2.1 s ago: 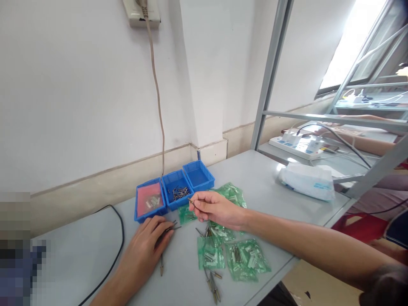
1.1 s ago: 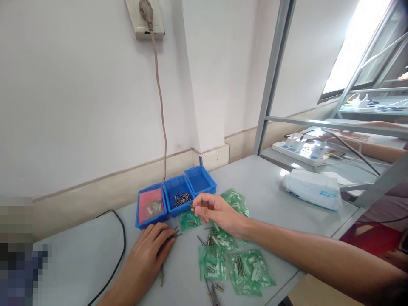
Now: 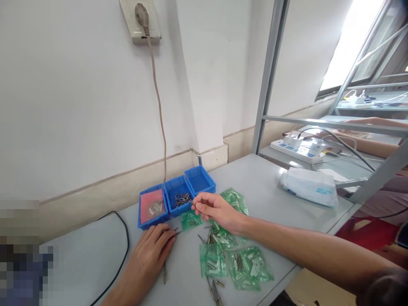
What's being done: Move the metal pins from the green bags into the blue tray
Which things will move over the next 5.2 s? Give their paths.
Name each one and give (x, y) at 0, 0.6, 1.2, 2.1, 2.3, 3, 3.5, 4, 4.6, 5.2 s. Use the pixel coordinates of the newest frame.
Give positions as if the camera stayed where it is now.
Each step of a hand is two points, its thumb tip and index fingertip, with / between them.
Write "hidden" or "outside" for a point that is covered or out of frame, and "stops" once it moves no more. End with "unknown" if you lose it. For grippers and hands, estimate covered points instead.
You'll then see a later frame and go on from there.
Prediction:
thin metal pin: (193, 203) (194, 202) (196, 198) (197, 198) (196, 199) (190, 213) (193, 200) (190, 205) stops
right hand: (196, 205)/(195, 208) (196, 203)/(198, 205) (197, 196)/(197, 200) (197, 197)/(199, 202) (197, 199)/(200, 203) (190, 213)/(192, 217) (193, 202)/(196, 206) (191, 207)/(196, 209) stops

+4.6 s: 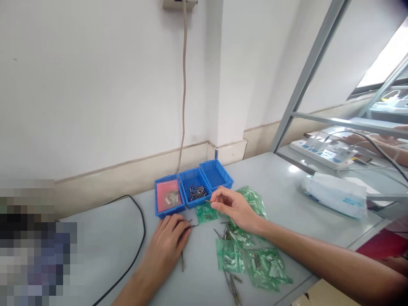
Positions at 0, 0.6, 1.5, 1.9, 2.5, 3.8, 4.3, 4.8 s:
thin metal pin: (210, 201) (209, 201) (215, 196) (213, 195) (211, 200) (207, 197) (208, 199) (212, 192)
right hand: (212, 202)/(214, 204) (213, 201)/(213, 204) (218, 195)/(216, 201) (215, 197)/(216, 200) (214, 201)/(214, 205) (210, 198)/(209, 200) (211, 199)/(211, 202) (216, 190)/(213, 198)

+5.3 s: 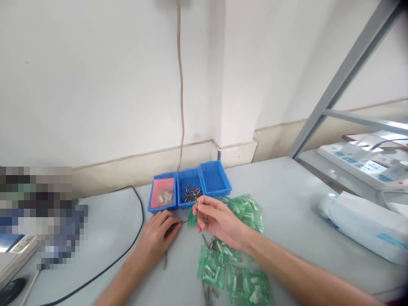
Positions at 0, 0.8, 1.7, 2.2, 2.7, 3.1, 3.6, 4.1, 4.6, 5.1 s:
left hand: (178, 225)/(180, 225) (176, 229)/(179, 228) (177, 233)/(178, 227) (175, 231)/(177, 227) (175, 231)/(178, 227) (176, 232)/(180, 230) (176, 233)/(179, 231) (178, 232)/(179, 231) (178, 236)/(179, 234) (178, 235)/(180, 233)

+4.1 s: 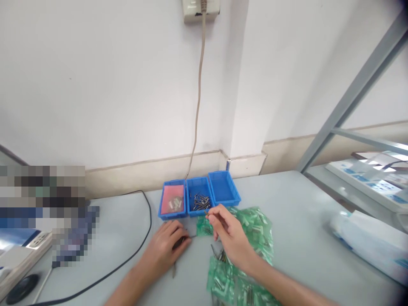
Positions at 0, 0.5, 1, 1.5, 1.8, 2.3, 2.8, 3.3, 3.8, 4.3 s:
thin metal pin: (209, 213) (205, 211) (208, 216) (209, 220) (209, 223) (211, 215) (209, 219) (207, 220) (211, 217) (211, 219)
right hand: (211, 216)/(208, 219) (206, 213)/(207, 215) (210, 218)/(208, 219) (209, 221)/(210, 221) (207, 224)/(210, 222) (213, 218)/(211, 220) (211, 220)/(210, 220) (209, 223)/(208, 221) (213, 222)/(212, 218) (210, 224)/(212, 220)

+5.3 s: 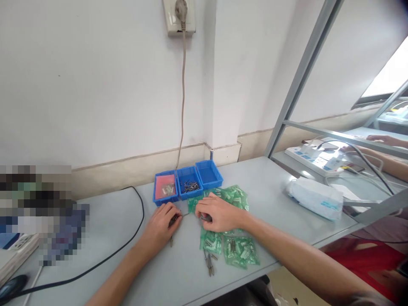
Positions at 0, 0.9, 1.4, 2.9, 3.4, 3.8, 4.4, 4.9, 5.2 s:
thin metal pin: (198, 216) hidden hidden (197, 205) (200, 191) stops
small green plastic bag: (211, 241) (211, 247) (202, 238) stops
right hand: (205, 221)/(203, 220) (203, 234)/(202, 234) (202, 217)/(204, 220) (209, 205)/(199, 210) (203, 190)/(201, 195) (203, 189)/(202, 192) (203, 191)/(207, 194) (206, 185)/(207, 196) (203, 188)/(205, 194)

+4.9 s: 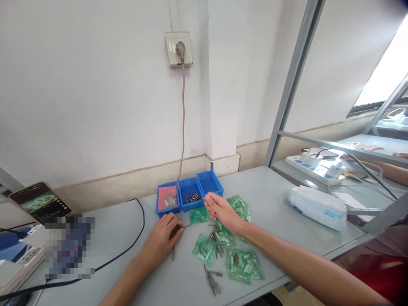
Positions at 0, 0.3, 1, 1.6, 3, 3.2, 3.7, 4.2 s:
right hand: (206, 195)/(208, 206) (203, 198)/(206, 204) (204, 197)/(205, 200) (207, 194)/(206, 200) (202, 204)/(203, 205) (203, 202)/(204, 203) (204, 198)/(203, 204) (204, 199)/(203, 205)

